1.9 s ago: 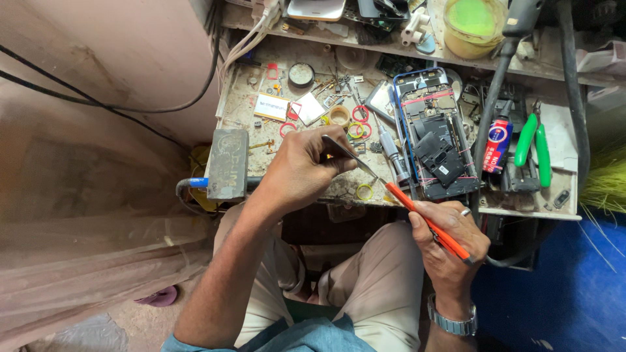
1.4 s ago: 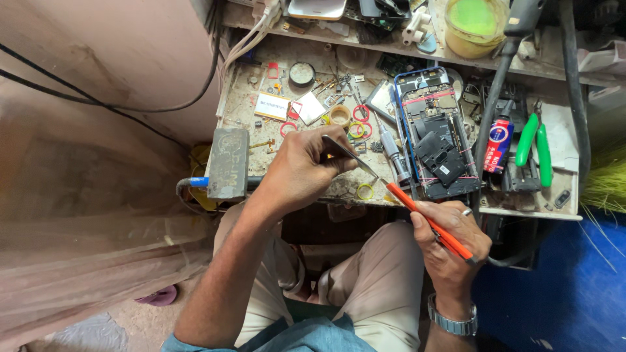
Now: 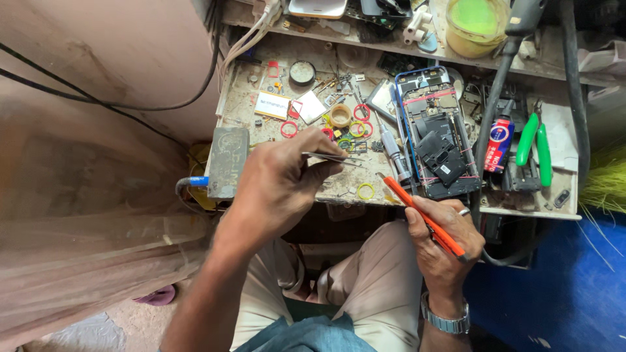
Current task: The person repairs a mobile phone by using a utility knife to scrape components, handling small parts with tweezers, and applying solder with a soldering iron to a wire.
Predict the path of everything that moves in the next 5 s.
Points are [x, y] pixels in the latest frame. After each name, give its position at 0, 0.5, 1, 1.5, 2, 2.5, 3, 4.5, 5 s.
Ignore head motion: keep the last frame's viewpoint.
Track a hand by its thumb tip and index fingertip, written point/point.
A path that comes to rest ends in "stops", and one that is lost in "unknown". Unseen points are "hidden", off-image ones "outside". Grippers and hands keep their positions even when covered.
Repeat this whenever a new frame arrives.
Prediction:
orange utility knife: [424, 218] [436, 217] [541, 261] [492, 265] [478, 253] [479, 254] [480, 253] [479, 256] [482, 258]
metal tweezers: [332, 158] [257, 193] [253, 270] [255, 271] [252, 250] [254, 245] [255, 243] [254, 244] [260, 245]
left hand: [337, 169]/[335, 156] [280, 194]/[273, 177] [265, 281]/[261, 279] [254, 285]/[252, 270] [251, 267]/[251, 249] [254, 259]/[257, 243] [255, 257]/[257, 243] [261, 253]/[257, 241] [265, 254]/[261, 242]
right hand: [408, 206]/[419, 196] [422, 207]/[432, 198] [531, 259]/[526, 251] [483, 263]/[483, 256] [464, 250]/[473, 246] [465, 253]/[474, 248] [468, 252]/[473, 245] [468, 256]/[473, 247] [466, 262]/[475, 247]

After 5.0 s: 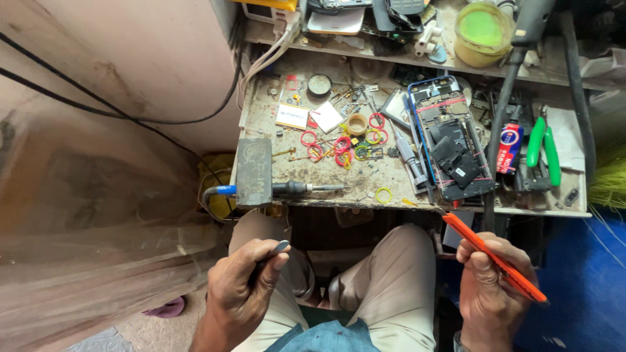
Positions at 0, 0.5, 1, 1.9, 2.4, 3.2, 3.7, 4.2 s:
orange utility knife: [494, 257] [434, 263] [441, 270] [491, 268] [496, 263] [432, 169] [418, 148] [415, 147]
metal tweezers: [279, 248] [369, 271] [387, 272] [438, 251] [442, 237] [399, 152] [381, 141] [378, 142]
left hand: [284, 257]/[280, 246] [346, 292]/[362, 270] [357, 283]/[361, 270] [298, 264]/[293, 249] [295, 265]/[293, 254] [278, 261]/[275, 254] stops
right hand: [478, 261]/[486, 247] [410, 268]/[403, 254] [404, 280]/[407, 269] [450, 250]/[452, 246] [454, 244]/[457, 236] [396, 156]/[406, 149] [382, 136]/[390, 133] [379, 139]/[387, 136]

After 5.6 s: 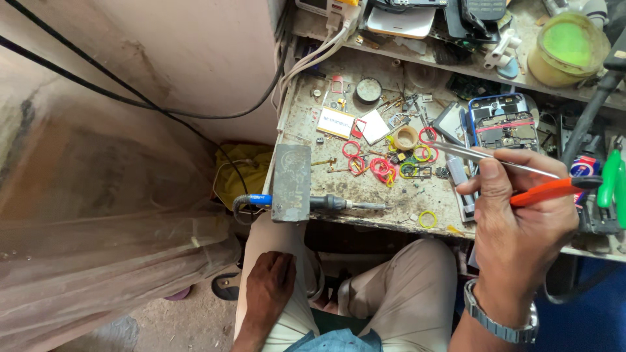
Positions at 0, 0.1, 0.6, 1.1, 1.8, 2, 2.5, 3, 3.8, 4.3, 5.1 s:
orange utility knife: [548, 192] [545, 199] [496, 212] [481, 212] [558, 210] [504, 214] [454, 215] [467, 221] [477, 226] [460, 221] [464, 214]
metal tweezers: [491, 159] [494, 167] [460, 187] [449, 182] [505, 174] [468, 180] [447, 192] [452, 191] [456, 195] [440, 191] [438, 187]
red rubber band: [379, 166] [379, 166] [379, 166] [395, 161] [420, 151] stops
right hand: [484, 159]/[501, 154] [488, 166]/[502, 161] [448, 186]/[456, 176] [442, 183]/[451, 174] [497, 175]/[513, 167] [459, 179]/[470, 173] [427, 186]/[435, 176] [434, 188]/[448, 179] [437, 192]/[450, 183] [423, 191]/[435, 180] [425, 188]/[434, 176]

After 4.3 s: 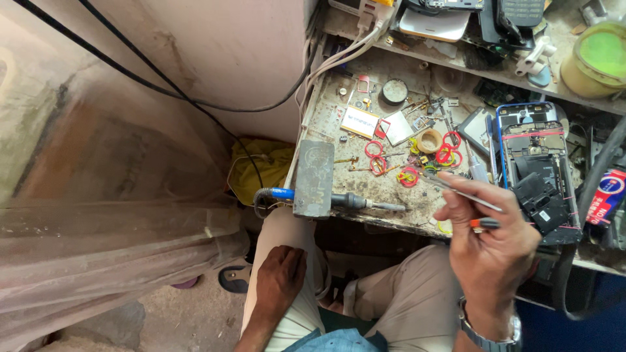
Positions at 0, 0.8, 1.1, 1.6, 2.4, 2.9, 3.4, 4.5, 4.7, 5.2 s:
orange utility knife: [482, 224] [487, 217] [473, 211] [469, 209] [443, 192] [441, 194] [535, 227] [567, 249] [613, 263] outside
metal tweezers: [463, 193] [462, 188] [442, 185] [439, 186] [420, 175] [414, 172] [467, 195] [474, 214] [512, 217] [572, 252]
small gold flex cable: [360, 169] [360, 169] [360, 169] [360, 169] [360, 169] [359, 169] [394, 193] [386, 211] [386, 215] [380, 215]
left hand: [304, 257]/[301, 254] [304, 256]/[301, 253] [304, 255]/[302, 253] [304, 256]/[302, 253] [303, 256]/[301, 253] [303, 255]/[301, 253] [309, 257]/[308, 249] [379, 227]/[378, 215] [380, 230]/[376, 222] [383, 231]/[378, 229]
right hand: [446, 192]/[459, 181] [448, 189]/[458, 178] [434, 190]/[441, 177] [430, 190]/[437, 176] [409, 181]/[415, 165] [409, 179]/[413, 166] [469, 202]/[470, 190] [492, 231]/[491, 214] [530, 230]/[536, 220] [599, 271]/[615, 274]

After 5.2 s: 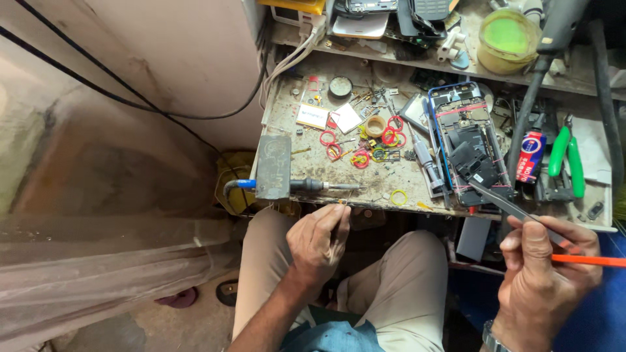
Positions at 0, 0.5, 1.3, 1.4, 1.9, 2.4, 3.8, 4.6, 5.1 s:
orange utility knife: [587, 260] [513, 262] [477, 256] [464, 254] [451, 241] [450, 213] [562, 161] [527, 157] [527, 157]
metal tweezers: [518, 213] [464, 213] [450, 195] [441, 192] [441, 186] [441, 171] [446, 172] stops
small gold flex cable: [346, 198] [348, 198] [340, 215] [337, 217] [332, 227] [332, 228] [297, 242] [266, 243] [230, 245]
left hand: [349, 211]/[341, 208] [351, 211]/[345, 206] [343, 228]/[337, 223] [340, 230]/[333, 226] [335, 238]/[327, 235] [335, 241]/[327, 238] [299, 252]/[291, 253] [269, 252]/[256, 254] [235, 252]/[223, 254]
right hand: [533, 222]/[548, 224] [473, 227]/[489, 233] [455, 217]/[470, 226] [446, 216]/[464, 223] [437, 206]/[456, 215] [438, 188]/[454, 198] [552, 181]/[571, 164] [345, 195]/[360, 168] [255, 193]/[288, 168]

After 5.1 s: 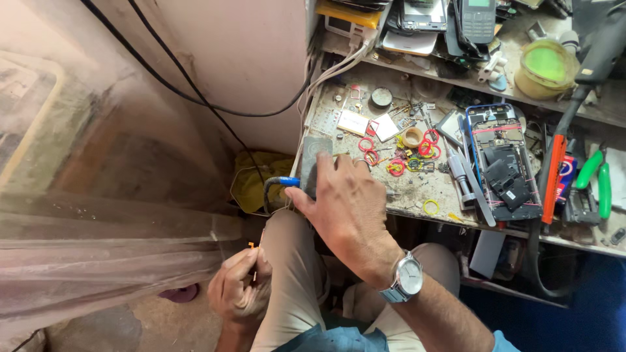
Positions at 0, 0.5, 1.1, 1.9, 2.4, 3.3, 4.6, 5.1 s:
gray rectangular block: [315, 164] [334, 141] [341, 128] stops
blue-handled soldering iron: [291, 182] [291, 182] [291, 182] [533, 257] [599, 234] [568, 260] outside outside
small gold flex cable: [256, 243] [253, 242] [259, 243] [176, 236] [229, 233] [432, 238] [596, 292] hidden
left hand: [262, 251]/[253, 252] [260, 250]/[250, 253] [263, 252]/[253, 252] [183, 244]/[182, 245] [227, 249]/[225, 242] [420, 257]/[419, 253] [520, 120]/[512, 123] [519, 129]/[514, 120]
right hand: [291, 194]/[325, 172] [332, 155]/[353, 132] [310, 201]/[325, 182] [491, 247]/[527, 253] [552, 234]/[568, 225] [504, 261]/[530, 255] [603, 302]/outside [565, 240]/[591, 247]

